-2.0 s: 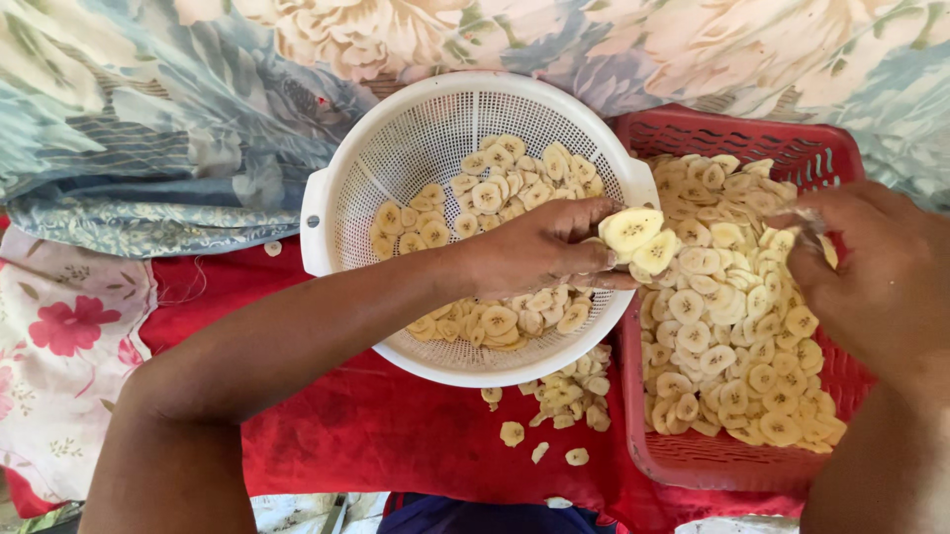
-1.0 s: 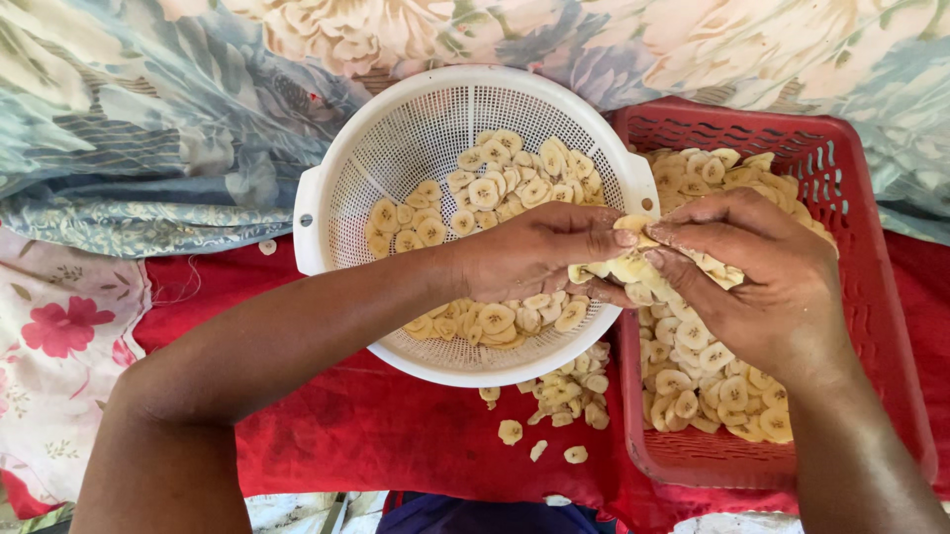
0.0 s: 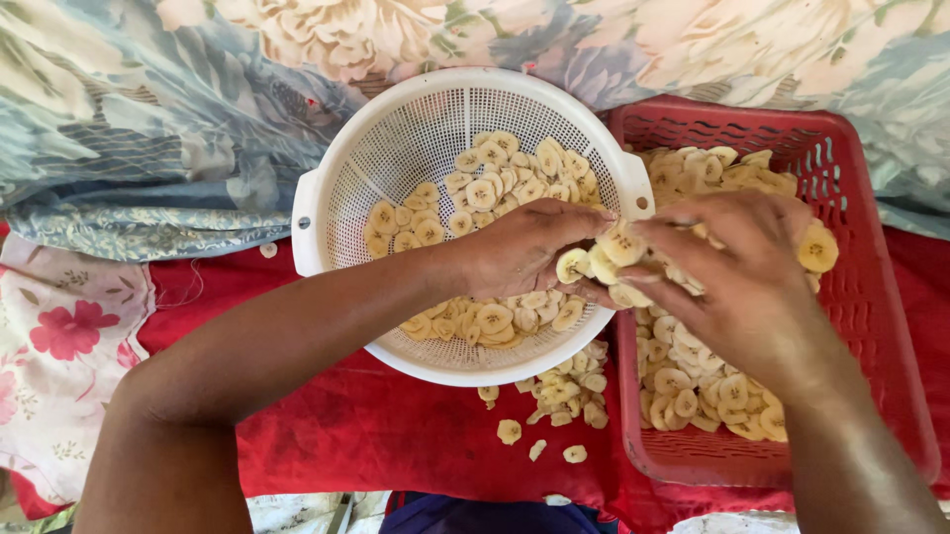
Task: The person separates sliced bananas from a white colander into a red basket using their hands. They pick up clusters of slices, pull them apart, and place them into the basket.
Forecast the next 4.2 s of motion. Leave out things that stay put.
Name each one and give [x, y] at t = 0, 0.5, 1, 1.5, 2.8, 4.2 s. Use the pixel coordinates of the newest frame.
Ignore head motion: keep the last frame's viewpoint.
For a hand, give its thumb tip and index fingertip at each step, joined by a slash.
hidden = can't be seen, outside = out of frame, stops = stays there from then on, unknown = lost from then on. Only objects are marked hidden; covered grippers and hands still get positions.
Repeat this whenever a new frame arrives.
cluster of banana slices: [612, 258] [628, 248] [615, 233] [615, 228] [615, 221] [620, 217]
left hand: [605, 214]/[641, 242] [606, 249]/[642, 222] [601, 257]/[631, 215] [601, 227]/[630, 213] [588, 169]/[634, 202] [587, 197]/[633, 202]
right hand: [639, 283]/[645, 236] [758, 210]/[782, 205] [650, 283]/[655, 245] [718, 221]/[718, 204] [614, 348]/[597, 316] [806, 192]/[796, 195]

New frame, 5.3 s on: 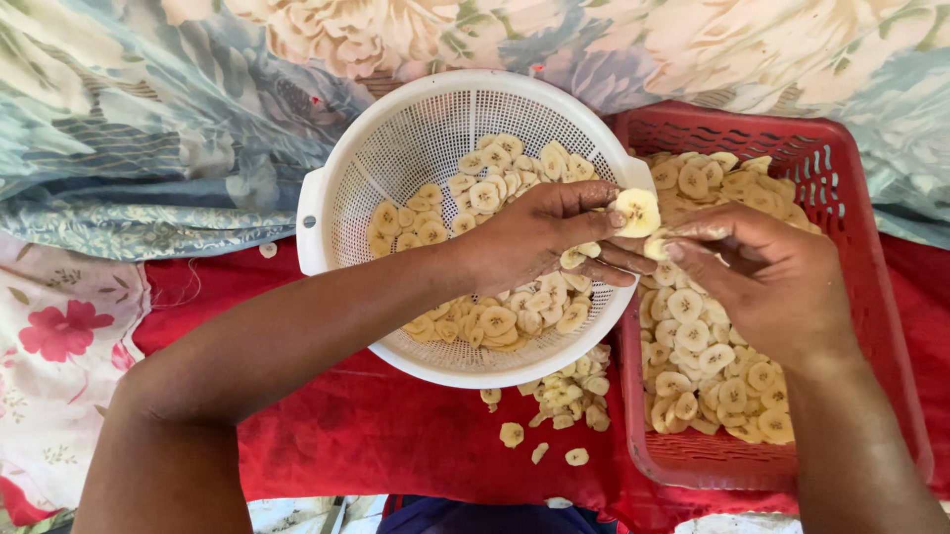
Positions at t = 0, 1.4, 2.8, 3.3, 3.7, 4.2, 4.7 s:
cluster of banana slices: [634, 217] [641, 236] [641, 228] [588, 263] [601, 248] [619, 247] hidden
left hand: [616, 214]/[649, 214] [618, 233]/[644, 238] [617, 228]/[628, 235] [621, 207]/[643, 250] [591, 242]/[627, 200] [616, 258]/[640, 191] [589, 185]/[600, 165]
right hand: [679, 250]/[680, 227] [693, 246]/[691, 216] [688, 247]/[667, 214] [655, 253]/[655, 231] [638, 376]/[614, 357] [654, 277]/[656, 238] [741, 252]/[767, 242]

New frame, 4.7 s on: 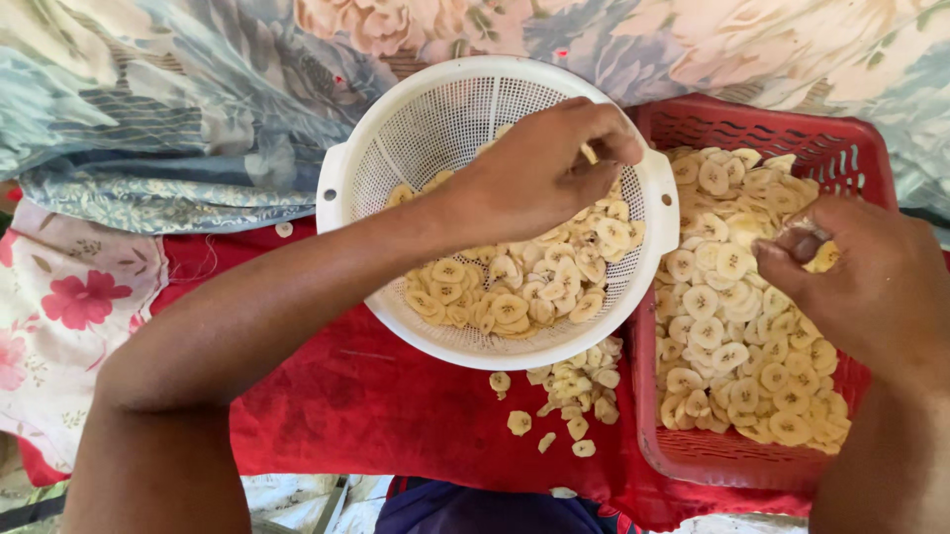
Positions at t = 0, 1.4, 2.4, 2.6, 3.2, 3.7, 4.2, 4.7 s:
cluster of banana slices: hidden hidden hidden hidden [476, 245] [614, 190] [667, 204] [674, 209]
left hand: [613, 171]/[625, 152] [479, 230]/[506, 204] [517, 206]/[503, 135] [504, 236]/[501, 177] [474, 264]/[480, 243] [630, 179]/[646, 165] [667, 186]/[690, 189] [642, 227]/[699, 180]
right hand: [763, 247]/[790, 238] [691, 275]/[701, 254] [677, 288]/[682, 259] [677, 293]/[681, 260] [677, 291]/[681, 260] [700, 251]/[711, 220] [689, 250]/[700, 218] [784, 278]/[802, 265]

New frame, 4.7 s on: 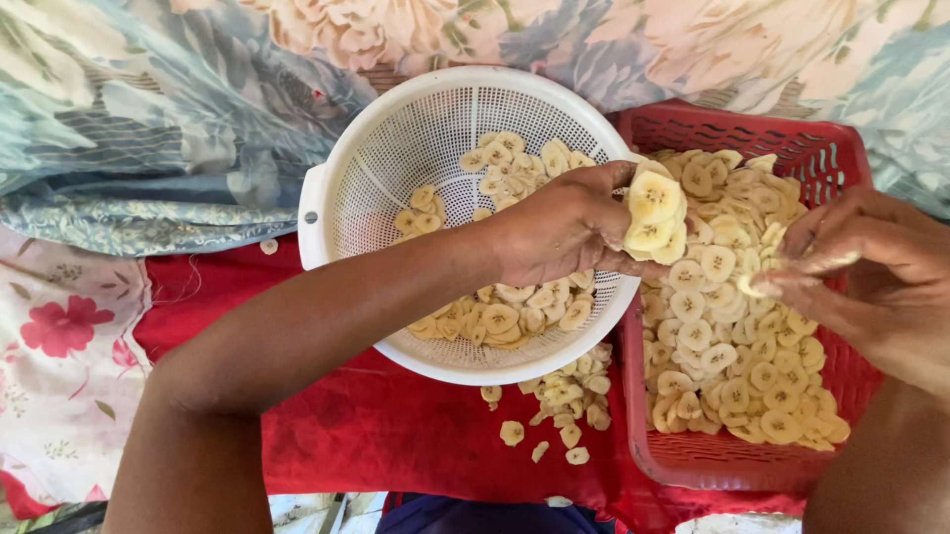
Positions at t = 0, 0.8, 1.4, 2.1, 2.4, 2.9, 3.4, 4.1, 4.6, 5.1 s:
cluster of banana slices: [655, 217] [659, 227] [660, 225] [660, 223] [661, 218] [659, 222] [662, 218] [665, 224] [663, 227] [666, 239]
left hand: [623, 237]/[678, 187] [648, 254]/[679, 230] [657, 245]/[673, 215] [651, 241]/[665, 190] [652, 196]/[685, 194] [652, 204]/[676, 194] [650, 221]/[684, 190] [651, 226]/[681, 195] [650, 232]/[685, 195] [655, 237]/[687, 205]
right hand: [766, 283]/[783, 269] [659, 256]/[683, 213] [672, 231]/[689, 204] [740, 215]/[736, 207] [811, 242]/[820, 222] [684, 243]/[708, 225] [798, 242]/[810, 228] [732, 222]/[724, 211] [745, 255]/[769, 222] [720, 240]/[718, 216]

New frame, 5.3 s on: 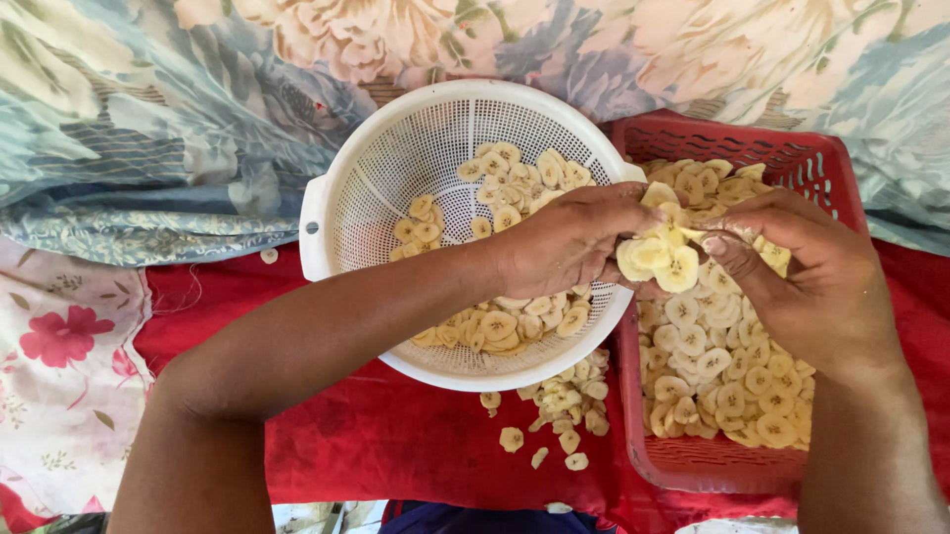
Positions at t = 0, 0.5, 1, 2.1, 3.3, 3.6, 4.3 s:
cluster of banana slices: [659, 245] [658, 245] [657, 261] [647, 220] [647, 236] [639, 224] [640, 264]
left hand: [651, 217]/[684, 216] [650, 224]/[682, 210] [654, 216]/[684, 233] [648, 215]/[669, 198] [641, 211]/[680, 213] [626, 175]/[663, 209] [637, 208]/[686, 243]
right hand: [709, 246]/[716, 223] [822, 219]/[833, 215] [691, 253]/[698, 233] [682, 276]/[686, 238] [685, 237]/[702, 212] [642, 254]/[642, 239] [695, 229]/[702, 210]

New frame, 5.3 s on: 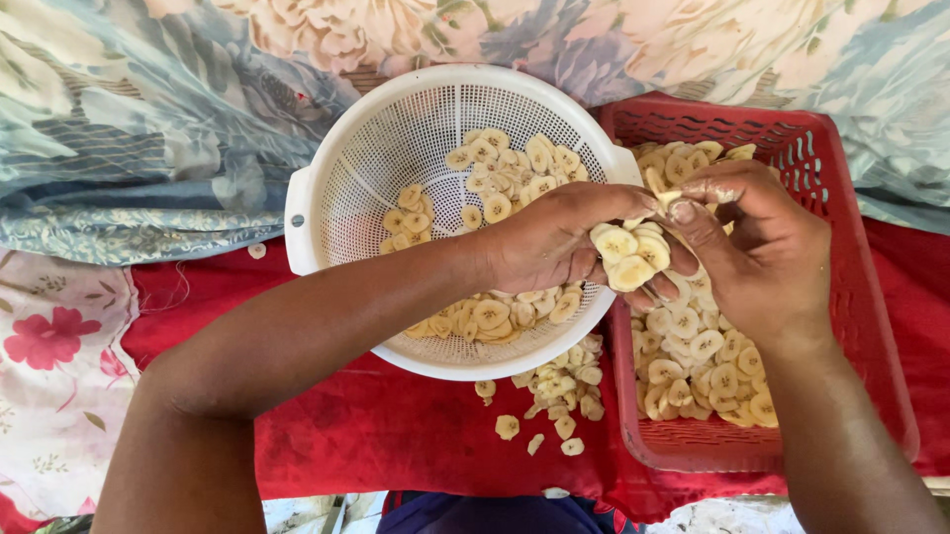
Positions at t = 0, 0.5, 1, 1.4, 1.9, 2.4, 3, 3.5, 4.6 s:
cluster of banana slices: [631, 252] [611, 237] [609, 228] [615, 229] [621, 230] [641, 219] [628, 223] [635, 224] [613, 187]
left hand: [638, 192]/[684, 227] [620, 172]/[657, 213] [623, 189]/[648, 193] [607, 221]/[622, 202] [614, 223]/[625, 203] [619, 212]/[603, 188] [620, 208]/[604, 183] [617, 198]/[611, 177] [608, 170]/[638, 167]
right hand: [683, 215]/[690, 195] [743, 185]/[743, 180] [766, 201]/[757, 199] [641, 266]/[655, 216] [639, 264]/[648, 211] [662, 238]/[672, 201] [660, 230]/[670, 208] [745, 205]/[740, 195] [722, 217]/[736, 201]

